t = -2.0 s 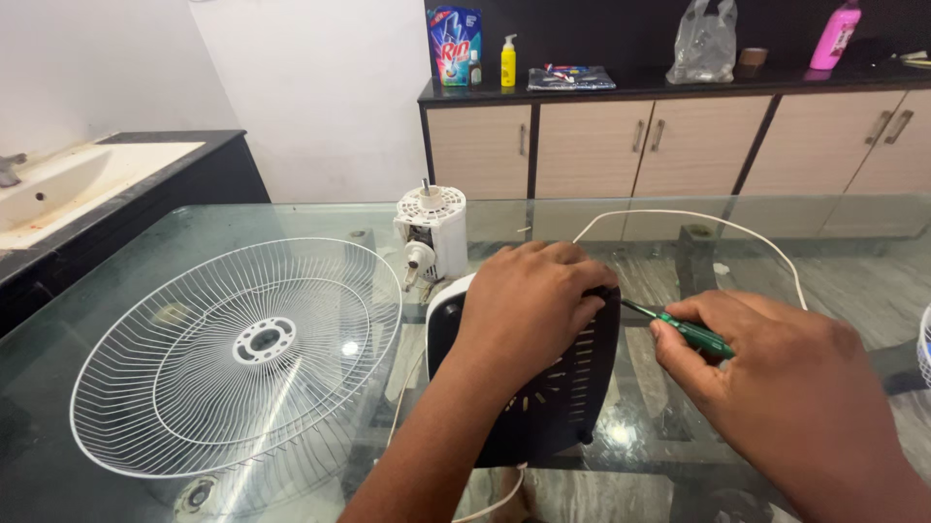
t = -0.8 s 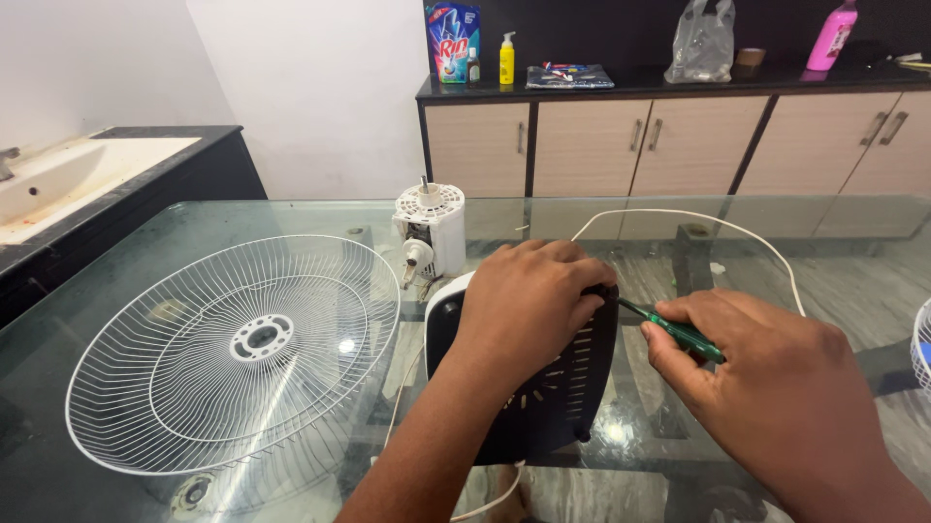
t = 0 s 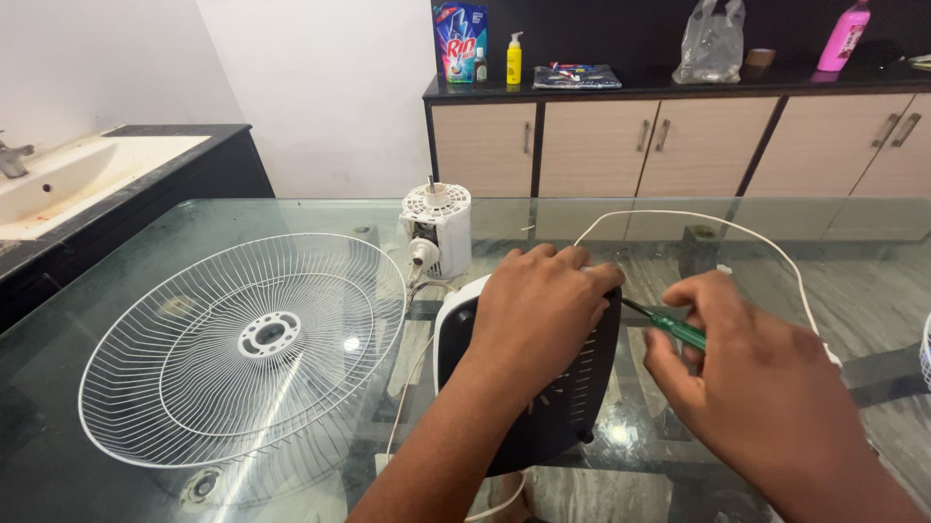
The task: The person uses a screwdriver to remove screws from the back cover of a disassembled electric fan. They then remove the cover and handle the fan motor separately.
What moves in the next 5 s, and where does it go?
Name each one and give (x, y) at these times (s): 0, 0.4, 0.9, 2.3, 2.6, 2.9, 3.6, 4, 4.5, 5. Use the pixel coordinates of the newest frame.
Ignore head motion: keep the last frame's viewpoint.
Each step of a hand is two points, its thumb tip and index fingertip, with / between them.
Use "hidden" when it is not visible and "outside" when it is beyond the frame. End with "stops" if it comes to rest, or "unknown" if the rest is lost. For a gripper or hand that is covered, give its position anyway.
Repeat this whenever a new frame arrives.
green-handled screwdriver: (673, 327) (676, 328) (656, 310) (680, 324) (677, 321) (671, 321) (670, 329) (641, 315) (664, 327) (675, 331)
right hand: (659, 338)/(685, 303) (655, 325)/(682, 325) (661, 319)/(696, 338) (650, 323)/(681, 313) (650, 319)/(677, 304) (648, 327)/(667, 306) (656, 339)/(675, 322) (635, 327)/(664, 328) (653, 337)/(664, 315) (652, 332)/(671, 325)

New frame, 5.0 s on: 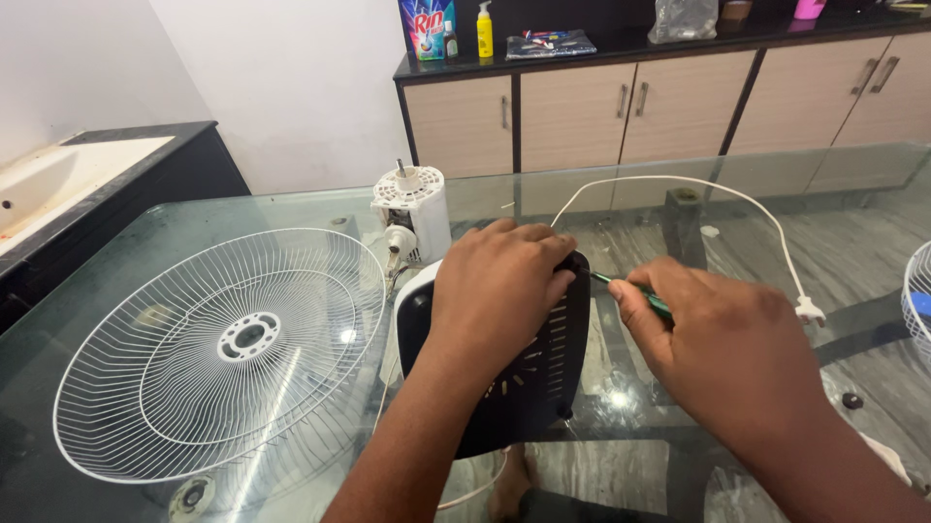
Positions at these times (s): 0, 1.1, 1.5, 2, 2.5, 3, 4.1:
green-handled screwdriver: (647, 298) (652, 299) (645, 295) (641, 287) (620, 286) (634, 299) (636, 295)
right hand: (624, 301)/(644, 292) (611, 289)/(639, 277) (611, 298)/(641, 280) (618, 301)/(643, 278) (614, 307)/(626, 280) (599, 298)/(634, 289) (615, 297)/(648, 269)

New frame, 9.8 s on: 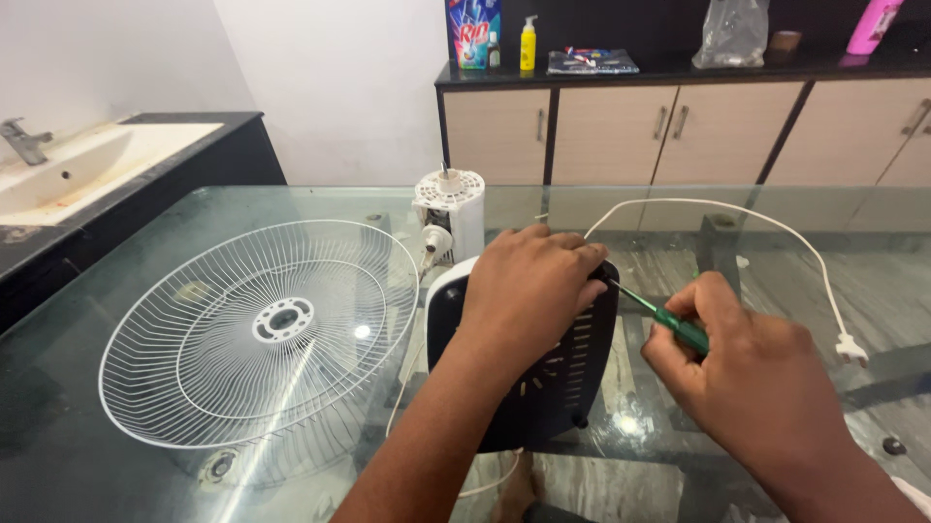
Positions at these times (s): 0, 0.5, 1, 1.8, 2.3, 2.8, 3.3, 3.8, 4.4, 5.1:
green-handled screwdriver: (669, 320) (675, 320) (670, 312) (679, 326) (677, 326) (677, 321) (678, 317) (675, 321) (678, 320) (706, 307)
left hand: (598, 291)/(594, 255) (596, 294)/(593, 260) (596, 289)/(613, 268) (595, 297)/(595, 255) (599, 290)/(596, 255) (597, 293)/(597, 258) (596, 291)/(596, 254) (598, 291)/(598, 259) stops
right hand: (658, 326)/(684, 311) (649, 316)/(674, 306) (658, 327)/(666, 298) (655, 337)/(680, 317) (654, 323)/(669, 313) (655, 327)/(670, 304) (649, 318)/(673, 308) (654, 334)/(676, 309) (668, 331)/(693, 310) (674, 313)/(702, 290)

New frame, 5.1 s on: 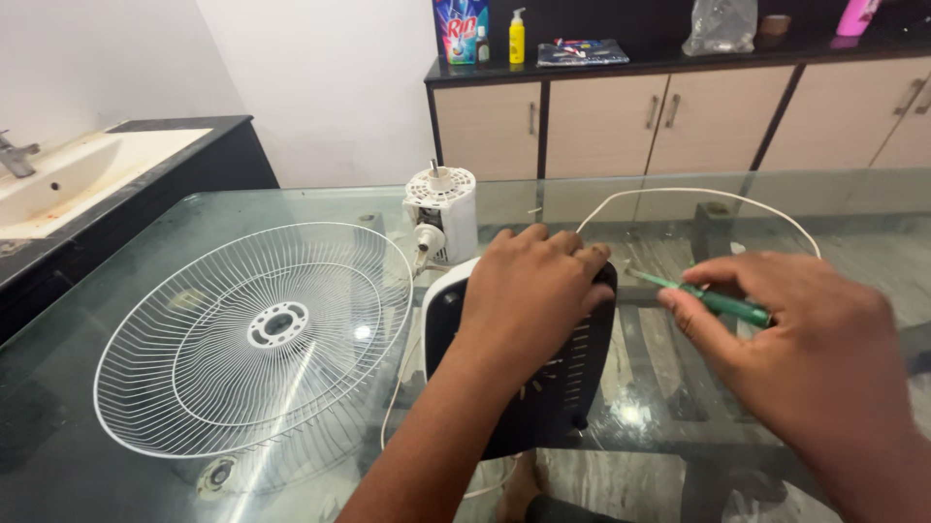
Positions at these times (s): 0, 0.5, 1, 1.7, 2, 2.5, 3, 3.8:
green-handled screwdriver: (704, 296) (681, 312) (687, 314) (676, 317) (667, 317) (667, 316) (674, 310) (679, 314)
right hand: (672, 304)/(700, 279) (659, 324)/(665, 293) (663, 319)/(672, 296) (653, 328)/(662, 296) (644, 329)/(653, 299) (652, 332)/(673, 305) (649, 321)/(670, 297) (649, 313)/(679, 307)

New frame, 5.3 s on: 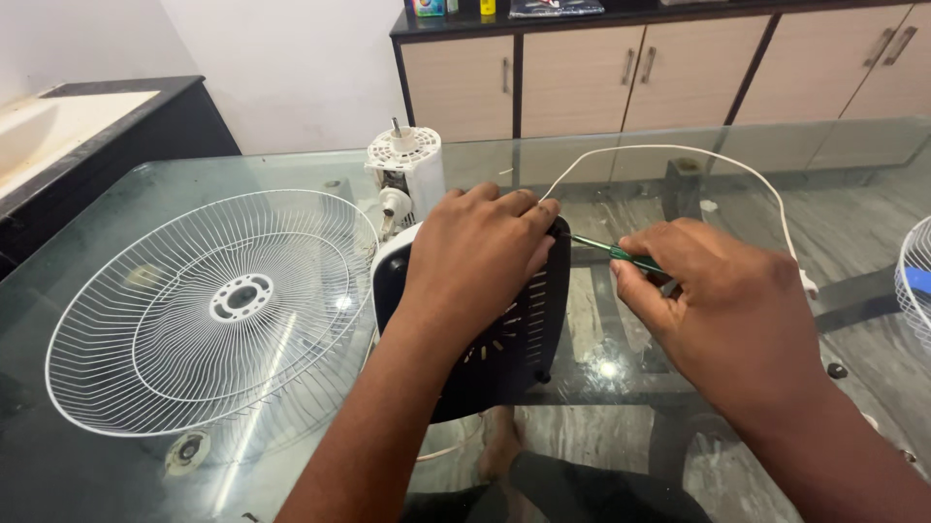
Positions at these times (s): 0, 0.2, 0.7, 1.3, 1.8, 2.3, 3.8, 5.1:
green-handled screwdriver: (626, 256) (626, 266) (619, 263) (621, 267) (620, 270) (615, 273) (719, 364) hidden
white fan body with black vented base cover: (479, 321) (476, 320) (474, 317) (471, 316) (474, 320) (476, 321) (540, 276) (540, 276)
left hand: (545, 243)/(546, 204) (546, 241)/(546, 208) (548, 240)/(548, 208) (546, 240)/(546, 205) (548, 243)/(551, 206) (549, 246)/(549, 208) outside (267, 297)/(292, 273)
right hand: (618, 272)/(629, 246) (605, 269)/(624, 251) (610, 272)/(628, 249) (595, 266)/(619, 256) (598, 274)/(621, 258) (599, 277)/(616, 252) (701, 345)/(701, 329) (771, 345)/(781, 335)

